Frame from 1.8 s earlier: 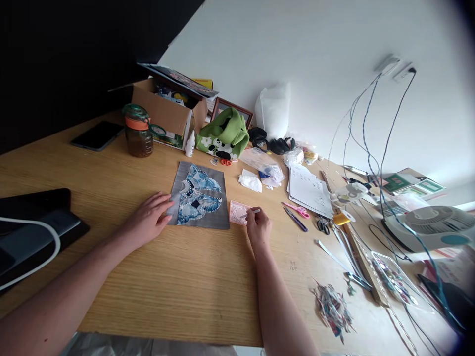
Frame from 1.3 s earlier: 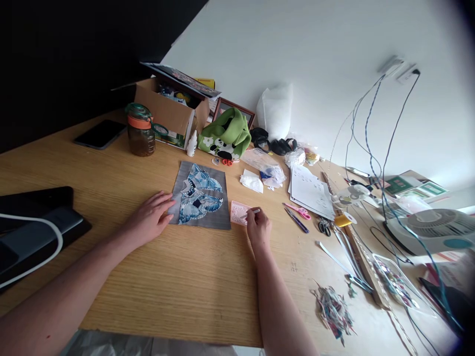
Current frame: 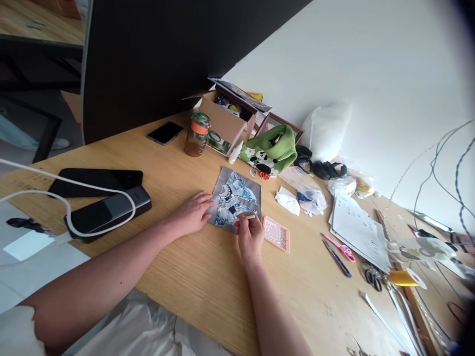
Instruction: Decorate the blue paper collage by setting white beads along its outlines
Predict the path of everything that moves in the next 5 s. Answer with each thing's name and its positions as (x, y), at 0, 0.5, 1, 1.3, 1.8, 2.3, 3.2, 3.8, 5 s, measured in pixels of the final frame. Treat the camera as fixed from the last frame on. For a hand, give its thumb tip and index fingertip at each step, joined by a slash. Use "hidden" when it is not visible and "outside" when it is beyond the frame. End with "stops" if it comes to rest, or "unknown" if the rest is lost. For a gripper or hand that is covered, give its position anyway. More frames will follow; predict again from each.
white bead picker pen: (243, 218) (240, 220) (240, 219) (240, 219) (240, 220) (243, 219) (290, 238) (287, 236) (285, 236)
right hand: (242, 213)/(238, 220) (238, 214)/(235, 221) (238, 214)/(234, 220) (237, 215)/(234, 220) (237, 214)/(235, 220) (243, 214)/(239, 220) (292, 232)/(286, 239) (289, 232)/(282, 239) (287, 233)/(281, 239)

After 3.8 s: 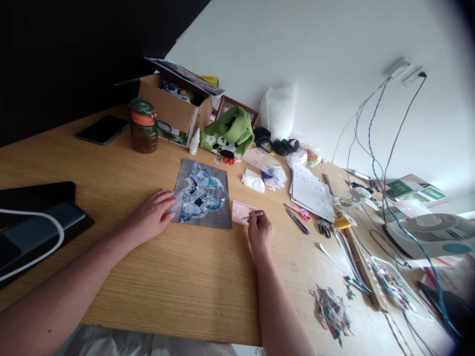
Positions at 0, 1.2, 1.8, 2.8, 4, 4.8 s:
white bead picker pen: (252, 216) (251, 215) (252, 215) (225, 216) (203, 214) (205, 213)
right hand: (253, 212)/(249, 219) (252, 212)/(248, 219) (251, 213)/(247, 220) (228, 209)/(226, 213) (200, 208)/(200, 216) (202, 207)/(201, 215)

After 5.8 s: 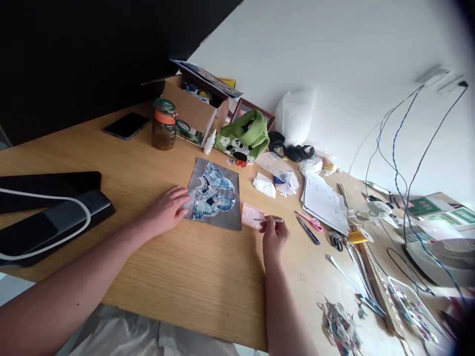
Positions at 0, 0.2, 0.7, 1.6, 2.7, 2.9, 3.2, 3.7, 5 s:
white bead picker pen: (269, 221) (264, 220) (264, 220) (264, 220) (265, 221) (265, 221) (265, 221) (264, 220) (257, 219)
right hand: (268, 215)/(264, 221) (264, 215)/(260, 221) (264, 216)/(259, 223) (263, 216)/(258, 223) (264, 216)/(259, 224) (264, 216)/(259, 224) (264, 217)/(258, 224) (264, 216)/(259, 224) (256, 214)/(252, 220)

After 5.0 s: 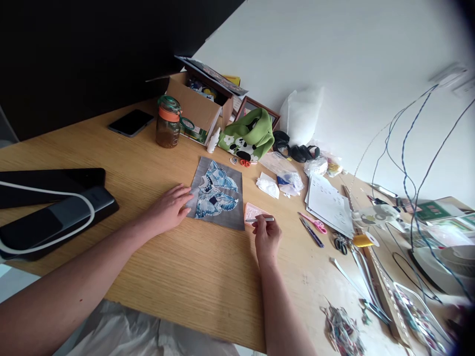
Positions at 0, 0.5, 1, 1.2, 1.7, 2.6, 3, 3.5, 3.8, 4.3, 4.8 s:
white bead picker pen: (260, 220) (255, 218) (240, 214) (232, 212) (220, 211) (217, 213) (216, 212) (224, 211) (265, 209) (275, 223) (275, 222)
right hand: (260, 215)/(256, 220) (256, 212)/(251, 219) (241, 208)/(237, 216) (231, 205)/(228, 213) (219, 206)/(215, 212) (215, 207)/(212, 214) (215, 207)/(212, 214) (222, 205)/(218, 211) (264, 204)/(259, 210) (276, 219)/(270, 226) (275, 217)/(268, 225)

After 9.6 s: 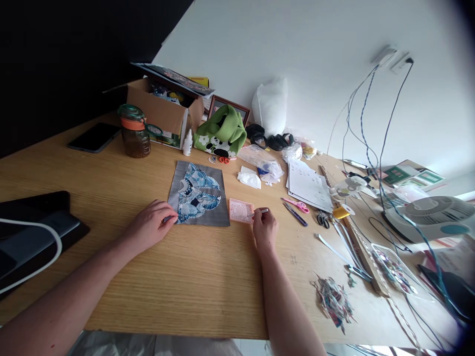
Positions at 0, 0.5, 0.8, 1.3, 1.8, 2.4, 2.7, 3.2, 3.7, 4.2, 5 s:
white bead picker pen: (258, 213) (257, 212) (258, 212) (242, 211) (203, 214) (197, 216) (196, 216) (196, 216) (206, 213) (254, 212) (252, 211)
right hand: (259, 211)/(253, 217) (258, 211)/(253, 217) (258, 211)/(254, 217) (247, 206)/(245, 209) (202, 209)/(201, 214) (194, 210)/(195, 218) (194, 211)/(193, 218) (194, 210)/(193, 218) (204, 206)/(203, 214) (256, 205)/(252, 211) (251, 207)/(247, 215)

